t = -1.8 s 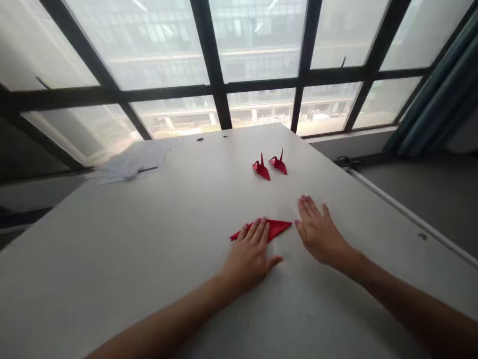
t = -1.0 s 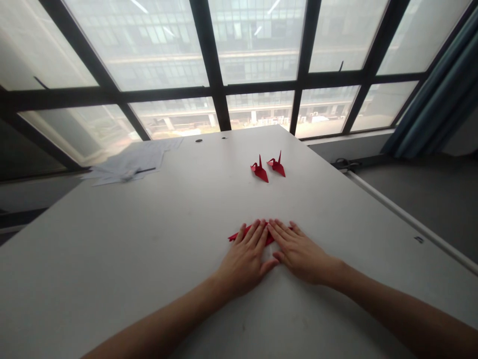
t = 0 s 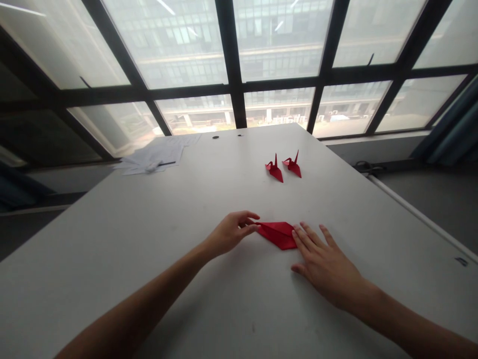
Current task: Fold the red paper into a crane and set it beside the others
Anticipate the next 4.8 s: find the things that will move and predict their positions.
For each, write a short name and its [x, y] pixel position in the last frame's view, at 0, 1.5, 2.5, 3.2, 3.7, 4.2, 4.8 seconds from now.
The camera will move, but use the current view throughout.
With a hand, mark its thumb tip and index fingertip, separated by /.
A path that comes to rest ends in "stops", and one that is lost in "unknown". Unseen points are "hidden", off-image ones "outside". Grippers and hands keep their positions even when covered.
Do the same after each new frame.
left hand: [259, 226]/[260, 219] [262, 222]/[264, 227] [292, 272]/[282, 230] [272, 242]/[281, 228] [272, 244]/[278, 232] [264, 236]/[272, 225] [269, 241]/[284, 238]
right hand: [292, 263]/[290, 234] [290, 261]/[289, 233] [294, 260]/[291, 233] [296, 257]/[285, 231] [286, 245]/[272, 226] [289, 245]/[270, 231] [301, 238]/[275, 236]

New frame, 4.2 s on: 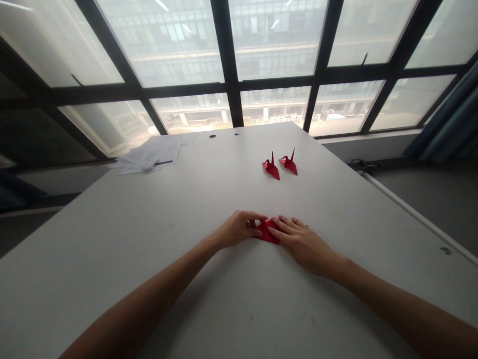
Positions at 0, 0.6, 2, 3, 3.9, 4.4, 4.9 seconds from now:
red origami paper: [270, 231] [276, 232] [275, 237] [276, 229] [283, 218] [285, 250] [282, 260]
left hand: [261, 233]/[268, 221] [266, 237]/[280, 233] [271, 250]/[279, 247] [271, 235]/[268, 226] [267, 211]/[274, 201] [281, 227]/[286, 226] [281, 228]/[286, 234]
right hand: [285, 241]/[267, 228] [296, 234]/[272, 232] [286, 239]/[275, 233] [286, 233]/[281, 220] [290, 228]/[285, 220] [284, 227]/[283, 232] [282, 231]/[280, 239]

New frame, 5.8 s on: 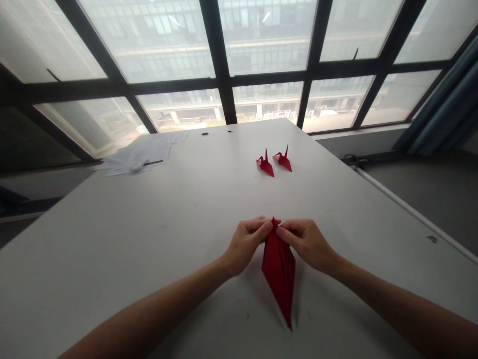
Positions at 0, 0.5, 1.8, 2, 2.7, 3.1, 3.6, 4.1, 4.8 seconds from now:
red origami paper: [279, 264] [277, 268] [277, 256] [276, 251] [275, 253] [275, 257] [275, 257] [276, 260] [269, 240]
left hand: [275, 225]/[282, 229] [277, 225]/[282, 232] [282, 233]/[285, 228] [282, 234]/[284, 232] [282, 240]/[282, 240] [283, 243]/[283, 242] [284, 243]/[282, 244] [284, 244]/[284, 250] [271, 225]/[271, 229]
right hand: [276, 230]/[277, 243] [277, 231]/[284, 248] [278, 229]/[278, 235] [282, 222]/[279, 229] [286, 215]/[289, 231] [286, 215]/[285, 226] [288, 211]/[286, 227] [288, 212]/[291, 229] [274, 237]/[282, 253]

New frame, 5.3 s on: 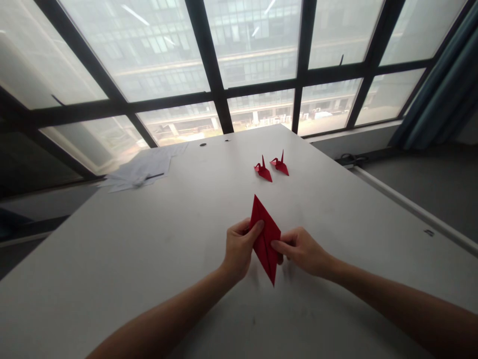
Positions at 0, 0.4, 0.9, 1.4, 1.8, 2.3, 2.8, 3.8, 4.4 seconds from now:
red origami paper: [266, 238] [260, 233] [275, 245] [281, 246] [280, 245] [276, 248] [274, 252] [268, 238] [268, 243]
left hand: [263, 222]/[264, 226] [256, 216]/[257, 219] [273, 230]/[277, 231] [279, 234]/[278, 251] [276, 232]/[276, 250] [279, 237]/[281, 249] [280, 235]/[275, 255] [267, 222]/[272, 228] [269, 226]/[269, 231]
right hand: [272, 245]/[276, 263] [269, 258]/[274, 271] [279, 226]/[279, 233] [283, 222]/[281, 229] [284, 222]/[282, 228] [282, 221]/[282, 228] [283, 220]/[278, 223] [275, 238]/[283, 251] [276, 237]/[284, 253]

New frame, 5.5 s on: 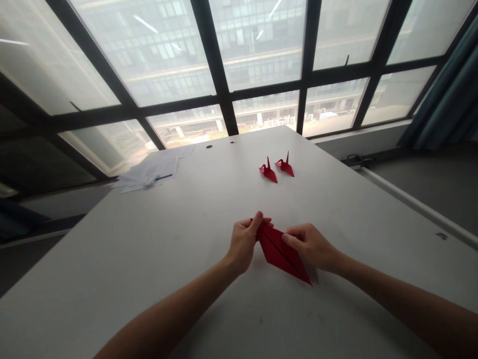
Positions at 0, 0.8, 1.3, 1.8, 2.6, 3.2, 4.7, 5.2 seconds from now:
red origami paper: [279, 249] [285, 242] [278, 236] [280, 230] stops
left hand: [263, 212]/[269, 220] [255, 211]/[253, 197] [275, 255]/[279, 227] [280, 258]/[279, 225] [285, 252]/[284, 223] [287, 257]/[286, 225] [276, 243]/[276, 243] [275, 240]/[276, 242]
right hand: [282, 236]/[288, 251] [293, 229]/[287, 222] [281, 291]/[275, 242] [282, 250]/[278, 223] [274, 262]/[278, 226] [285, 258]/[286, 225] [293, 243]/[289, 244] [291, 230]/[293, 236]

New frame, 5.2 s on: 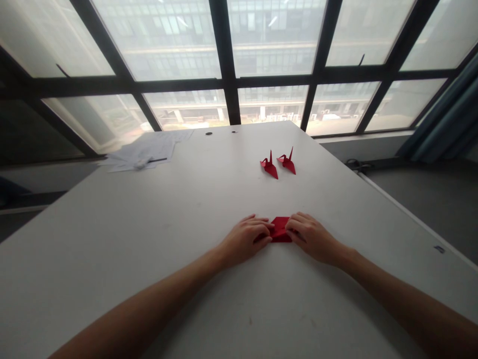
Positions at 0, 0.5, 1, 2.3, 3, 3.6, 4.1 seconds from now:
left hand: [271, 239]/[272, 241] [271, 236]/[272, 240] [270, 234]/[275, 235] [284, 273]/[280, 237] [284, 271]/[281, 236] stops
right hand: [288, 230]/[289, 236] [287, 227]/[288, 232] [287, 227]/[285, 230] [287, 236]/[291, 240] [288, 235]/[291, 236] [287, 267]/[279, 234] [295, 260]/[283, 232]

